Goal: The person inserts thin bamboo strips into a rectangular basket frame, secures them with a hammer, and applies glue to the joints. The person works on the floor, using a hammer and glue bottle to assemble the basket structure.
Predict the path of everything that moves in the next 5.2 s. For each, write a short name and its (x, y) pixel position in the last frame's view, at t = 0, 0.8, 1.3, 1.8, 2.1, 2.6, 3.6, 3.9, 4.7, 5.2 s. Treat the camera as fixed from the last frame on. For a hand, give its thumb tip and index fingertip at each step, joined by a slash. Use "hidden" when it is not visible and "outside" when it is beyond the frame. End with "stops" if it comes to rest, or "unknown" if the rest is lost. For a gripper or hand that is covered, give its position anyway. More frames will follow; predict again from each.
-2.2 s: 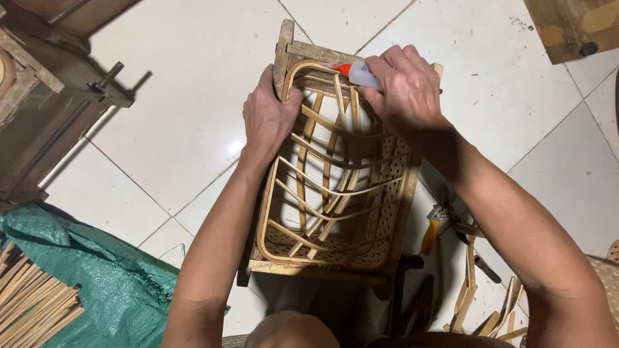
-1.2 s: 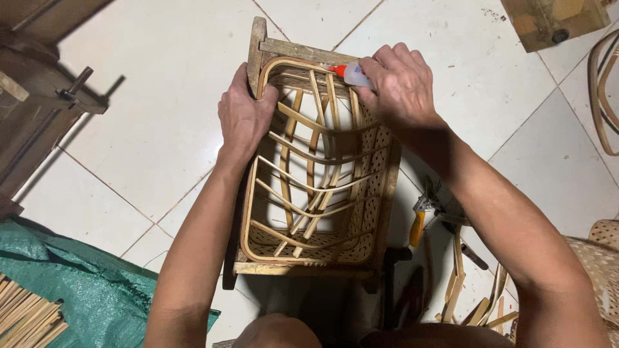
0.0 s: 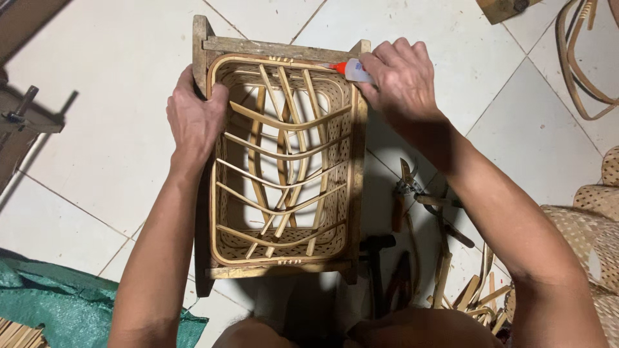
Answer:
small glue bottle with red cap: (354, 71) (397, 98) (382, 150) (381, 162) (379, 186) (377, 219) (370, 255) (370, 267) (381, 273) (377, 270)
left hand: (218, 90)/(198, 70) (220, 91)/(183, 63) (259, 252)/(256, 238) (277, 286)/(258, 259) (278, 284)/(259, 260) (278, 286)/(258, 262) (279, 288)/(257, 266) (278, 289)/(255, 266) (234, 267)/(216, 246) (237, 267)/(218, 246)
right hand: (362, 77)/(367, 59) (389, 107)/(399, 98) (386, 146)/(374, 157) (384, 160)/(375, 172) (380, 185)/(377, 198) (379, 218)/(372, 227) (371, 256)/(365, 261) (370, 265)/(364, 272) (384, 286)/(387, 264) (386, 282)/(386, 262)

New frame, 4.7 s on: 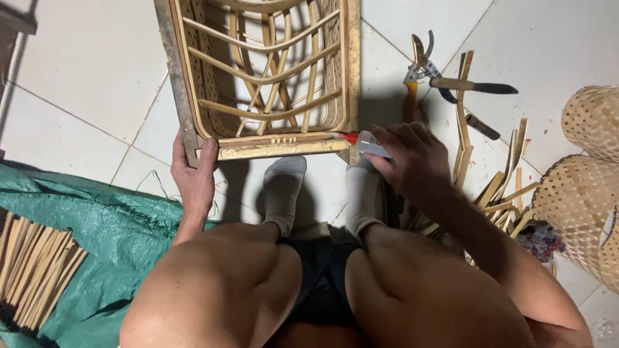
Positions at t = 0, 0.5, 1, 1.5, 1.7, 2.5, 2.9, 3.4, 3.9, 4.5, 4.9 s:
small glue bottle with red cap: (368, 143) (364, 141) (348, 147) (331, 147) (324, 147) (299, 150) (274, 152) (273, 151) (253, 150) (216, 67) (198, 77)
left hand: (212, 142)/(194, 125) (214, 141)/(195, 123) (220, 143)/(197, 122) (225, 143)/(196, 121) (228, 144)/(196, 121) (224, 145)/(192, 119) (213, 140)/(194, 120) (203, 140)/(191, 121) (197, 139)/(192, 119) stops
right hand: (370, 158)/(374, 131) (374, 155)/(373, 129) (351, 159)/(353, 136) (334, 159)/(336, 140) (329, 159)/(328, 141) (304, 162)/(304, 144) (280, 167)/(280, 145) (279, 164)/(276, 143) (262, 165)/(255, 141) (243, 48)/(200, 45) (211, 66)/(182, 60)

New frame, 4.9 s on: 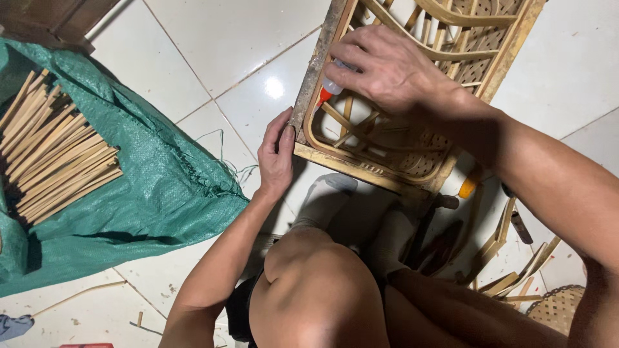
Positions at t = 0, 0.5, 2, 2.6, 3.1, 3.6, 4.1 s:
small glue bottle with red cap: (334, 83) (338, 54) outside outside outside outside outside
right hand: (351, 78)/(329, 63) (357, 42)/(338, 30) outside outside outside outside outside

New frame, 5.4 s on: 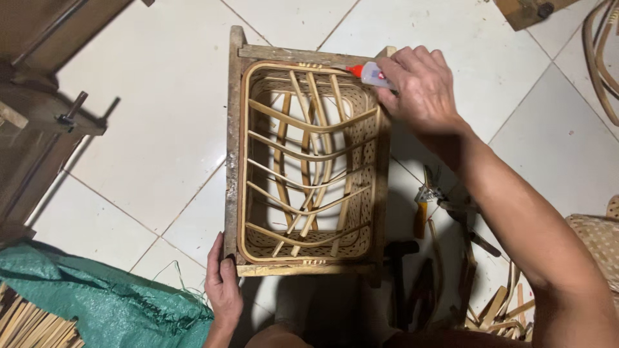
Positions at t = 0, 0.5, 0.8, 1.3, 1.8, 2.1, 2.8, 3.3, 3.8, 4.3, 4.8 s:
small glue bottle with red cap: (370, 74) (368, 73) (359, 73) (404, 86) (396, 76) (396, 76) (418, 150) (403, 141) (402, 151) (401, 173) (395, 220)
left hand: (227, 257)/(219, 235) (226, 256)/(218, 234) (228, 255)/(219, 232) (260, 261)/(224, 224) (262, 263)/(226, 223) (263, 263)/(225, 224) (272, 272)/(233, 222) (279, 274)/(238, 230) stops
right hand: (382, 86)/(381, 61) (379, 83)/(378, 62) (370, 84)/(371, 59) (408, 99)/(409, 79) (405, 86)/(408, 70) (405, 85)/(409, 67) (417, 158)/(406, 160) (407, 139)/(398, 153) (412, 153)/(396, 159) (407, 172)/(398, 184) (399, 223)/(395, 232)

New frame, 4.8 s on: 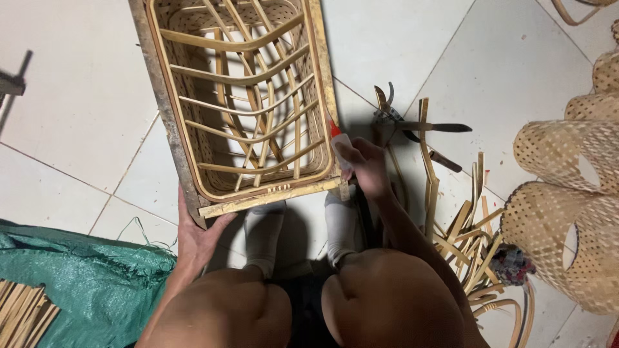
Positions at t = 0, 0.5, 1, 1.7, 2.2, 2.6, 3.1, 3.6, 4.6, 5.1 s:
small glue bottle with red cap: (340, 146) (339, 154) (345, 185) (351, 183) (346, 176) (346, 181) (328, 185) (313, 188) (282, 195) (288, 189)
left hand: (233, 216)/(184, 179) (234, 219)/(184, 182) (227, 213)/(182, 182) (227, 210)/(185, 180) (227, 209)/(186, 179) (228, 209)/(188, 180) (226, 210)/(183, 181) (223, 206)/(186, 179) (227, 208)/(184, 180) (229, 208)/(187, 180)
right hand: (343, 147)/(343, 159) (338, 154)/(340, 163) (344, 187)/(342, 191) (354, 197)/(356, 175) (356, 191)/(350, 166) (357, 197)/(350, 172) (340, 201)/(332, 175) (327, 203)/(319, 179) (294, 209)/(286, 187) (303, 201)/(292, 182)

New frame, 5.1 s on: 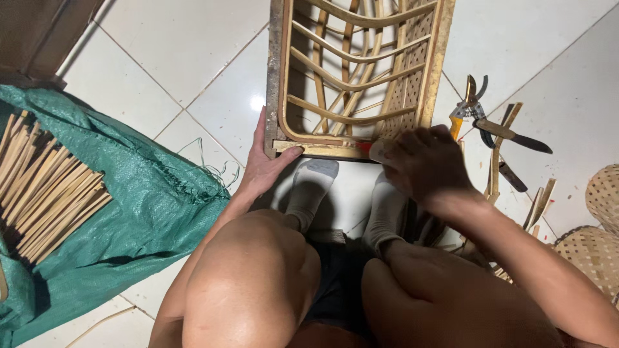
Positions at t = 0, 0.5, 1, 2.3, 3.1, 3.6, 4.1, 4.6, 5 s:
small glue bottle with red cap: (378, 152) (410, 138) (369, 134) (398, 151) (434, 142) (396, 157) (378, 141) (415, 41) outside
left hand: (299, 151)/(264, 109) (284, 130)/(267, 93) (361, 109)/(373, 101) (288, 146)/(255, 116) (187, 131)/(213, 162) (228, 151)/(243, 157) (284, 148)/(251, 110) (247, 113)/(251, 99) (247, 107)/(249, 94)
right hand: (389, 169)/(387, 146) (406, 157)/(407, 137) (367, 157)/(368, 129) (403, 165)/(405, 141) (424, 159)/(436, 135) (389, 169)/(399, 144) (376, 155)/(380, 126) (407, 66)/(415, 33) outside

